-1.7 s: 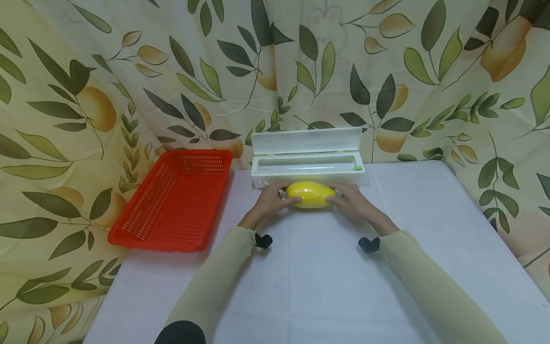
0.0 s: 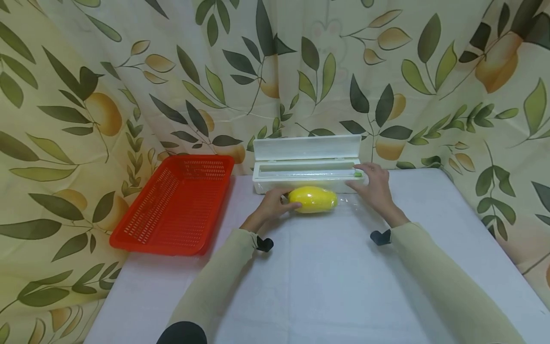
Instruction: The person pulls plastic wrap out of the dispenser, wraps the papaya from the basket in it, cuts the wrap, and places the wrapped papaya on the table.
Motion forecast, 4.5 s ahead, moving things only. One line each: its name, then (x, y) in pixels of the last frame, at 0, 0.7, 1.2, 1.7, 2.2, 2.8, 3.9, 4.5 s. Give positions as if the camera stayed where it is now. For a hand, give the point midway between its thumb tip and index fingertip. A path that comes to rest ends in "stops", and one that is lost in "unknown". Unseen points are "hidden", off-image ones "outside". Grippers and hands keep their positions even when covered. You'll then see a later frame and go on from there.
yellow papaya: (312, 200) (313, 199) (314, 198) (314, 200) (319, 204) (325, 207) stops
clear plastic wrap sheet: (314, 194) (315, 193) (317, 192) (317, 193) (325, 196) (342, 197) stops
left hand: (310, 199) (310, 200) (310, 198) (309, 199) (317, 197) (348, 175) (369, 173) (369, 176)

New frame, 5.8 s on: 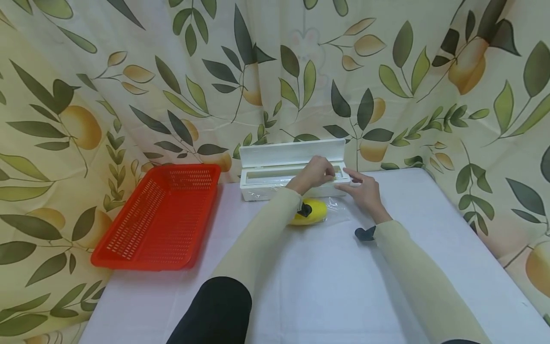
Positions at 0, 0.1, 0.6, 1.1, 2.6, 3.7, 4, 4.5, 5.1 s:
clear plastic wrap sheet: (318, 204) (318, 204) (318, 204) (318, 204) (318, 204) (318, 204) (318, 204) (297, 210) (297, 205)
left hand: (344, 178) (343, 178) (329, 179) (309, 180) (266, 183) (256, 181) (257, 178) (255, 186) (260, 186)

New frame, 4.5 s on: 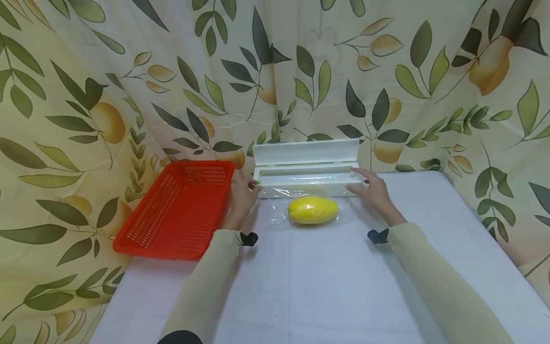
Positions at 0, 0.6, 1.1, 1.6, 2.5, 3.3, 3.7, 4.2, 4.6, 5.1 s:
clear plastic wrap sheet: (309, 201) (310, 200) (309, 200) (309, 201) (310, 211) (312, 213) (317, 217) stops
left hand: (268, 184) (273, 184) (273, 184) (273, 185) (274, 200) (295, 216) (322, 228) (318, 231) (315, 234) (314, 233)
right hand: (359, 176) (360, 181) (359, 181) (360, 182) (357, 203) (349, 220) (341, 229) (338, 234) stops

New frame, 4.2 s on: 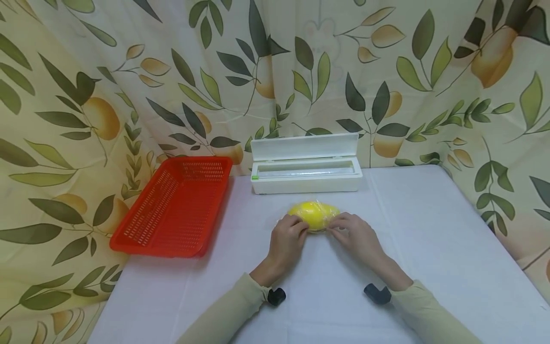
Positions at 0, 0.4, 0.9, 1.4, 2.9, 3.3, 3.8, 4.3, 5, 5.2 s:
left hand: (318, 228) (314, 230) (313, 229) (307, 220) (320, 224) (320, 231) (321, 230) stops

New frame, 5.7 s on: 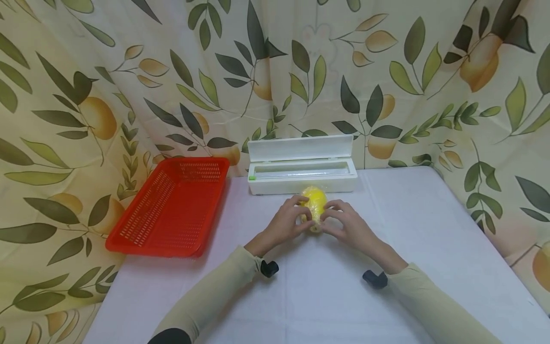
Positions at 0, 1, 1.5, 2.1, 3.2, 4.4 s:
left hand: (322, 223) (318, 211) (318, 212) (315, 210) (313, 209) (315, 217)
right hand: (331, 225) (327, 210) (325, 211) (328, 212) (336, 194) (327, 218)

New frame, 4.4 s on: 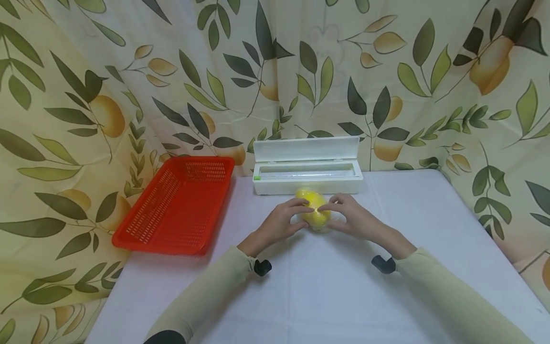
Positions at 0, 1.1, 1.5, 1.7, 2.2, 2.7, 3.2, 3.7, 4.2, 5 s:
left hand: (320, 218) (321, 220) (322, 220) (322, 220) (325, 222) (325, 219) (326, 215) (327, 213) stops
right hand: (332, 219) (338, 221) (337, 222) (338, 225) (335, 217) (333, 223) (333, 217) (332, 210) (329, 207) (330, 205)

